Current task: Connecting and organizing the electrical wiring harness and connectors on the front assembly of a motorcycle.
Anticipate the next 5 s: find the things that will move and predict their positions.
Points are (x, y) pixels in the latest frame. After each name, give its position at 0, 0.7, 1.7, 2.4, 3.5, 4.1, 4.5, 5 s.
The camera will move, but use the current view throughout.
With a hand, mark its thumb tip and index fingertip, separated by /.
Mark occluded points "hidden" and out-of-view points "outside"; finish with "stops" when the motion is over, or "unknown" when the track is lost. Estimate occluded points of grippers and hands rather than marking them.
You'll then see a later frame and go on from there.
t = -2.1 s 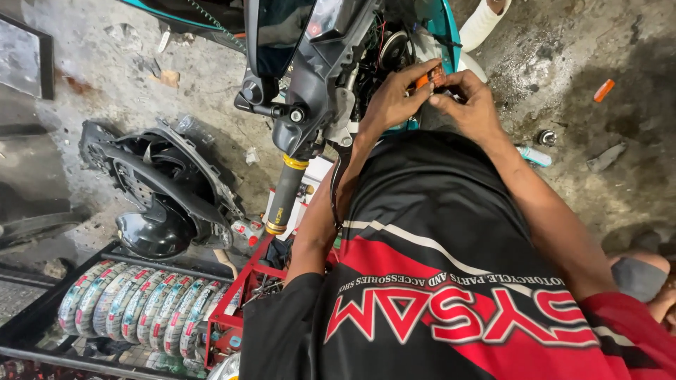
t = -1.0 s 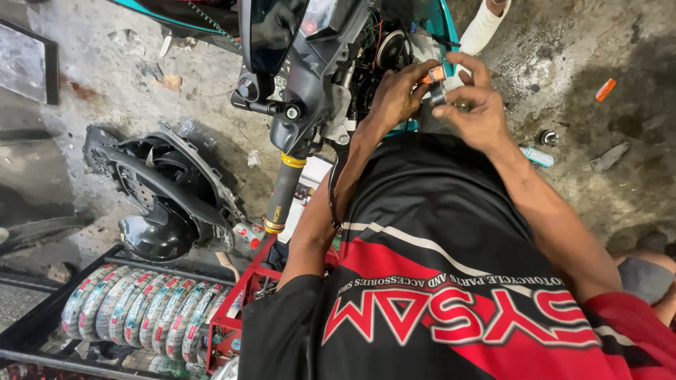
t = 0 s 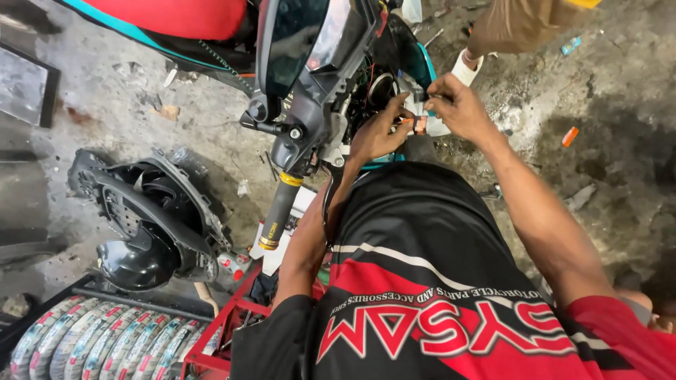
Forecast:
orange wiring connector with black relay: (413, 125) (408, 126) (407, 122) (407, 118) (410, 116) (413, 110) (412, 104) (408, 120)
roll of black electrical tape: (420, 100) (436, 111) (440, 106) (433, 107) (436, 107) (444, 126) (437, 129) (420, 91)
left hand: (409, 123)/(408, 93) (416, 125)/(420, 118) (416, 140)/(411, 107) (415, 131)/(419, 102) (419, 127)/(418, 103) (421, 116)/(420, 100) (421, 110)/(419, 97) (413, 126)/(418, 115)
right hand: (427, 101)/(431, 94) (419, 127)/(424, 101) (425, 104)/(424, 96) (423, 110)/(420, 106) (424, 105)/(423, 95) (424, 127)/(433, 130) (436, 128)/(442, 142) (416, 110)/(423, 82)

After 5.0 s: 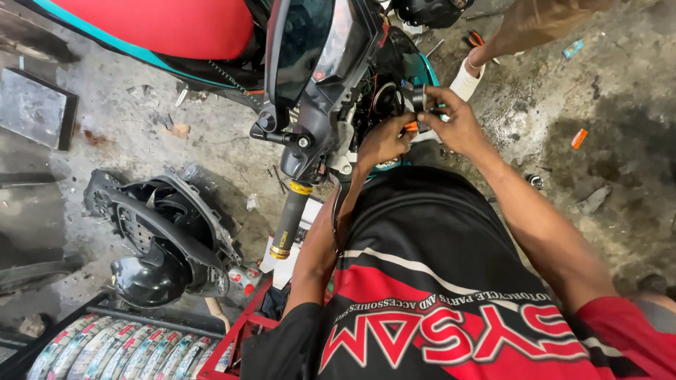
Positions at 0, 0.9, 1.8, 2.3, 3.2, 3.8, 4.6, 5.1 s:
orange wiring connector with black relay: (411, 127) (395, 151) (388, 158) (373, 161) (378, 153) (386, 151) (379, 158) (368, 157)
roll of black electrical tape: (421, 98) (414, 142) (408, 160) (401, 165) (405, 162) (407, 160) (404, 159) (404, 154)
left hand: (416, 132)/(420, 121) (415, 163)/(398, 153) (410, 154)/(400, 149) (381, 155)/(363, 155) (370, 155)/(380, 150) (376, 153)/(392, 155) (369, 154)/(365, 147) (361, 156)/(352, 146)
right hand: (419, 116)/(424, 89) (404, 152)/(413, 129) (397, 151)/(391, 149) (388, 153)/(389, 155) (391, 155)/(397, 155) (399, 161)/(394, 145) (396, 171)/(385, 153) (403, 170)/(384, 149)

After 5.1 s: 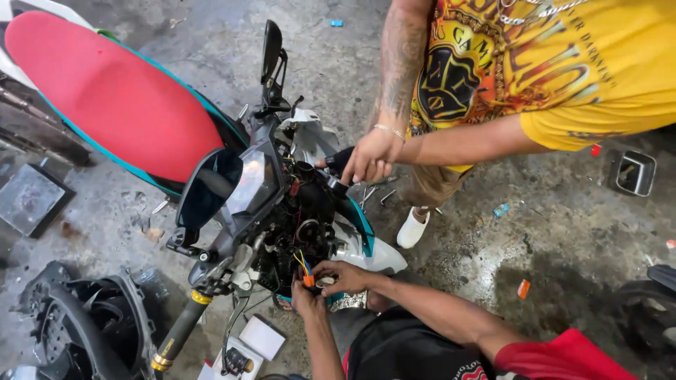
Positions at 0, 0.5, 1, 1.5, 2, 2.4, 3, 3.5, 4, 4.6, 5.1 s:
orange wiring connector with black relay: (308, 281) (312, 280) (310, 282) (315, 279) (317, 278) (314, 282) (314, 281) (322, 276) (331, 269) (340, 271) (338, 263)
roll of black electrical tape: (326, 280) (329, 279) (328, 275) (334, 275) (338, 270) (336, 272) (334, 268) hidden hidden (346, 282) (336, 281)
left hand: (301, 279)/(296, 269) (311, 276)/(311, 263) (319, 269)/(325, 269) (326, 268)/(329, 273) (327, 270)/(330, 261) (327, 269)/(330, 262) (332, 277)/(329, 260) (327, 272)/(332, 265) (336, 269)/(335, 273) (349, 285)/(346, 274) (328, 293)/(320, 272)
right hand: (323, 295)/(310, 274) (322, 292)/(309, 275) (319, 288)/(312, 278) (326, 291)/(320, 282) (329, 285)/(323, 267) (328, 287)/(326, 266) (330, 281)/(338, 263) (331, 273)/(335, 270) (347, 278)/(339, 273) (344, 273)/(344, 270) (344, 267)/(343, 266)

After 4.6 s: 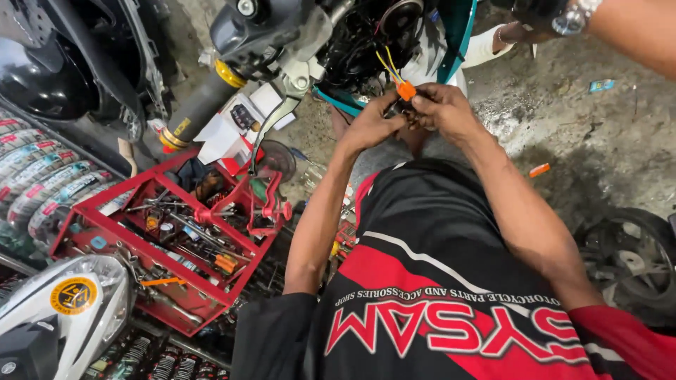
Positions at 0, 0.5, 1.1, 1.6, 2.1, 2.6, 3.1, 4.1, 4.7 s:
orange wiring connector with black relay: (406, 92) (410, 80) (393, 84) (381, 93) (385, 92) (370, 84) (369, 87) (362, 87) (364, 92)
roll of black electrical tape: (407, 109) (396, 104) (408, 85) (399, 98) (399, 105) (392, 109) (381, 106) (372, 106) (381, 107)
left hand: (410, 116)/(413, 100) (382, 115)/(386, 85) (382, 112)/(391, 86) (397, 102)/(368, 72) (395, 107)/(377, 84) (379, 97)/(361, 77) (368, 103)/(366, 80) (366, 88)/(368, 105) (361, 99)/(371, 100)
right hand: (410, 96)/(408, 90) (414, 88)/(411, 84) (397, 97)/(408, 75) (404, 115)/(390, 98) (399, 83)/(395, 94) (388, 102)/(386, 92) (379, 116)/(379, 99) (369, 115)/(370, 84) (373, 121)/(367, 95)

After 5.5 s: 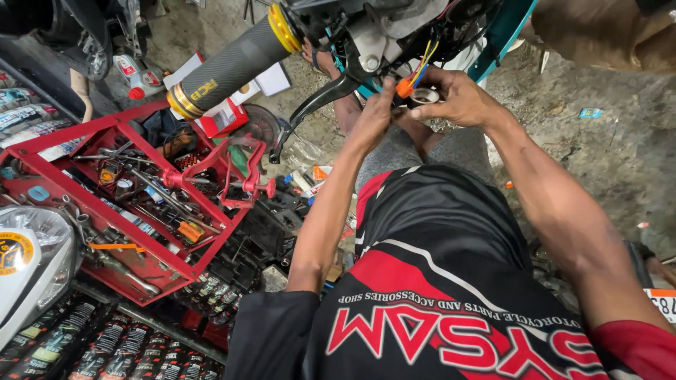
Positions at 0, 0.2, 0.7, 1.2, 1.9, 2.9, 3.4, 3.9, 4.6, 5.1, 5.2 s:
orange wiring connector with black relay: (404, 88) (405, 85) (408, 85) (408, 84) (410, 93) (409, 80) (409, 83) (409, 82) (421, 84) (407, 66) (403, 59)
left hand: (387, 78)/(416, 95) (400, 79)/(398, 85) (396, 77)/(404, 81) (400, 74)/(409, 69) (403, 91)/(422, 87) (407, 81)/(408, 80) (412, 72)/(412, 79) (411, 65)/(415, 72) (427, 74)/(423, 76) (419, 59)/(415, 52) (413, 71)/(411, 49)
right hand: (412, 116)/(403, 88) (410, 116)/(405, 84) (413, 117)/(411, 80) (417, 104)/(412, 75) (531, 275)/(543, 284) (426, 256)/(394, 215) (425, 56)/(426, 58) (433, 54)/(437, 51) (425, 51)/(439, 30) stops

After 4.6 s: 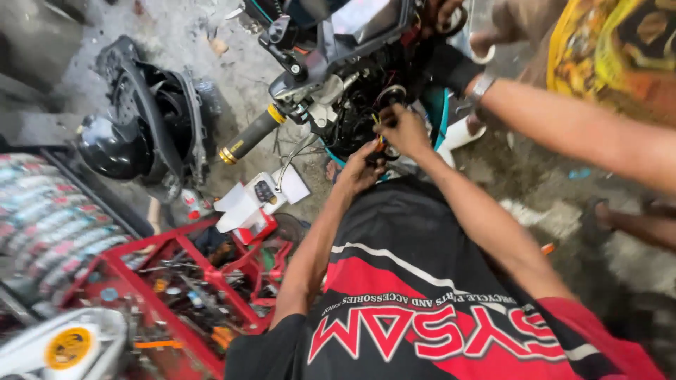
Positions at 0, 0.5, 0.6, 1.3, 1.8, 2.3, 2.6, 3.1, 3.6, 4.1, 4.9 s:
orange wiring connector with black relay: (379, 146) (373, 142) (370, 139) (380, 133) (374, 140) (368, 142) (378, 146) (386, 148) (382, 143) (380, 138) (360, 140)
left hand: (379, 138)/(380, 142) (379, 136)/(376, 133) (378, 145)/(374, 132) (388, 148)/(383, 136) (379, 143)/(367, 131) (373, 151)/(339, 126) (375, 153)/(363, 152) (382, 157)/(368, 151) (380, 159)/(369, 156) (380, 155)/(373, 159) (366, 151)/(362, 136)
right hand: (377, 127)/(382, 115) (376, 132)/(381, 115) (374, 127)/(380, 113) (397, 185)/(384, 135) (360, 133)/(370, 124) (356, 127)/(368, 123) (364, 131)/(385, 135) (360, 129)/(370, 116) (383, 154)/(396, 143) (395, 159)/(393, 159) (362, 148)/(367, 145)

